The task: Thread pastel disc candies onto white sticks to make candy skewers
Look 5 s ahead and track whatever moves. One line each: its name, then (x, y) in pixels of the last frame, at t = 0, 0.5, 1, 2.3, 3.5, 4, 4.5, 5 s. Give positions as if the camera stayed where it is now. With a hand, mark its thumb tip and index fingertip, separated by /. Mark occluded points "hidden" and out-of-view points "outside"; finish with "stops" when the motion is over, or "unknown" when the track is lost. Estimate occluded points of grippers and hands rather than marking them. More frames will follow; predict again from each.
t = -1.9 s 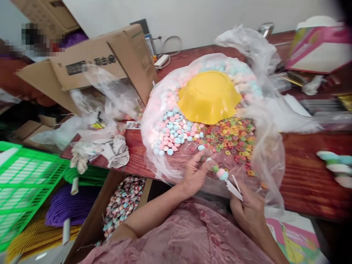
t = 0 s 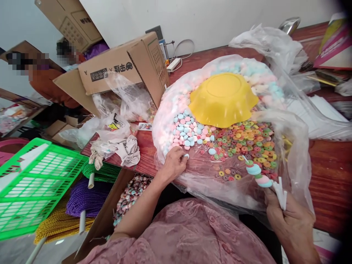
bunch of white sticks: (281, 195) (264, 198) (248, 201) (244, 206) hidden hidden hidden (260, 183)
candy skewer with green rings: (259, 175) (247, 177) (235, 179) (229, 179) hidden hidden hidden hidden
pale blue disc candy: (186, 156) (192, 155) (218, 156) (221, 159) hidden hidden hidden hidden
left hand: (187, 156)/(188, 159) (194, 156)/(194, 147) (221, 162)/(220, 155) (218, 164)/(226, 166) (233, 183)/(244, 184) (182, 151)/(180, 153) (181, 151)/(181, 156) (187, 156)/(188, 161)

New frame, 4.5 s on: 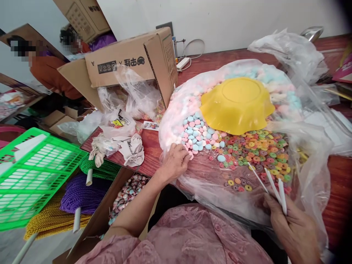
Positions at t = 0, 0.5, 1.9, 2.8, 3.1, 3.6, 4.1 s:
bunch of white sticks: hidden (271, 196) (265, 201) (332, 212) (282, 209) (264, 208) (259, 210)
white skewer stick: hidden (255, 180) (250, 180) (293, 185) (254, 188) (244, 188) (242, 191)
pink disc candy: hidden hidden (211, 173) (219, 171) (222, 170) (230, 169) (231, 172)
left hand: (189, 156)/(188, 161) (194, 161)/(195, 166) (208, 171)/(207, 176) (213, 188)/(220, 192) (225, 175)/(221, 165) (234, 175)/(227, 162) (232, 175)/(233, 171)

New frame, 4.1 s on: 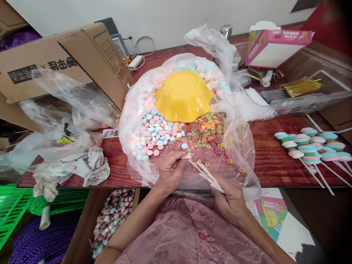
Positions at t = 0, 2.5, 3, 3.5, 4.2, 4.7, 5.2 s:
bunch of white sticks: (212, 180) hidden (259, 175) (260, 174) (221, 181) (216, 178) (217, 172)
white skewer stick: (199, 169) hidden (236, 166) (237, 165) (205, 170) (200, 170) (199, 170)
pink disc candy: (187, 156) hidden (234, 162) (236, 160) (204, 170) (199, 169) (198, 169)
yellow ring candy: hidden hidden hidden hidden (189, 158) (182, 160) (189, 160)
left hand: (188, 159)/(188, 155) (191, 166)/(194, 170) (203, 164)/(202, 169) unknown

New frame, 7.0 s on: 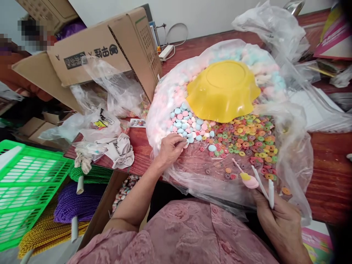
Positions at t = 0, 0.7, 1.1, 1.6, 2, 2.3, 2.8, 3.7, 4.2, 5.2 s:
bunch of white sticks: (266, 188) (263, 191) (248, 190) (253, 190) (243, 197) (251, 192) (251, 194) (292, 195) (290, 201) (248, 194)
white skewer stick: (249, 180) (245, 181) (230, 181) (235, 182) (228, 182) (234, 181) (236, 184) (271, 184) (266, 188) (238, 179)
pink disc candy: (251, 183) (247, 182) (232, 183) (237, 184) (230, 185) (236, 183) (237, 186) (275, 190) (270, 192) (243, 183)
yellow ring candy: (245, 176) (241, 177) (226, 178) (231, 177) (225, 177) (230, 175) (232, 178) (270, 183) (265, 186) (236, 178)
blue and pink disc candy: (185, 144) (185, 146) (199, 149) (217, 156) (222, 157) (227, 158) (230, 164) (265, 176) (260, 178) (231, 172)
dark red ring candy: hidden hidden hidden hidden hidden hidden hidden hidden (249, 160) (221, 162)
left hand: (185, 142)/(187, 142) (183, 149)/(190, 144) (201, 152)/(201, 146) (221, 161)/(216, 151) (221, 160)/(229, 156) (228, 162)/(232, 156) (235, 173)/(234, 165) (232, 166)/(250, 171) (252, 168)/(250, 162) (224, 166)/(227, 164)
right hand: (250, 193)/(246, 183) (249, 194)/(243, 184) (237, 194)/(227, 190) (241, 194)/(231, 188) (237, 200)/(226, 190) (240, 195)/(230, 188) (243, 197)/(232, 194) (281, 199)/(269, 189) (276, 205)/(263, 197) (258, 201)/(241, 194)

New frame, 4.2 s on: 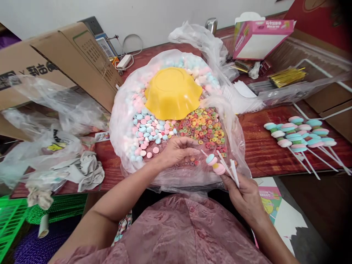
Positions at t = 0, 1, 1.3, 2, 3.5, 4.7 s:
bunch of white sticks: (231, 171) (205, 175) (209, 178) (215, 173) (218, 166) (216, 169)
white skewer stick: (216, 166) (197, 166) (197, 167) (199, 168) (206, 163) (205, 165)
pink disc candy: (219, 169) (201, 167) (200, 170) (202, 171) (209, 166) (207, 167)
yellow ring candy: (215, 165) (196, 165) (196, 167) (198, 168) (206, 164) (204, 165)
blue and pink disc candy: (211, 160) (192, 161) (192, 162) (195, 163) (203, 160) (201, 162)
dark red ring candy: (199, 147) (179, 154) (181, 153) (190, 160) (200, 157) (198, 159)
left hand: (201, 153)/(200, 149) (181, 158)/(184, 155) (181, 157)/(182, 152) (180, 160)/(181, 155) (149, 153)/(152, 155) (157, 153)/(159, 154)
right hand: (223, 177)/(216, 174) (213, 178)/(201, 177) (211, 179)/(198, 175) (205, 178)/(202, 180) (210, 173)/(206, 169) (210, 175)/(205, 170)

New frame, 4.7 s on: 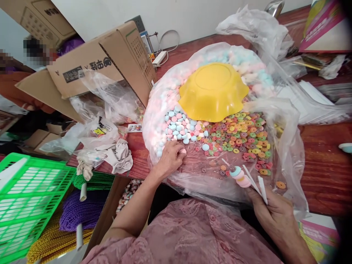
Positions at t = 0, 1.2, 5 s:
bunch of white sticks: (258, 186) (258, 193) (275, 175)
pink disc candy: (183, 151) (220, 162) hidden
left hand: (184, 152)/(186, 154) (223, 165)/(227, 163) (177, 152)/(182, 150)
right hand: (247, 191)/(240, 184) (249, 195)/(241, 198) (253, 178)/(252, 174)

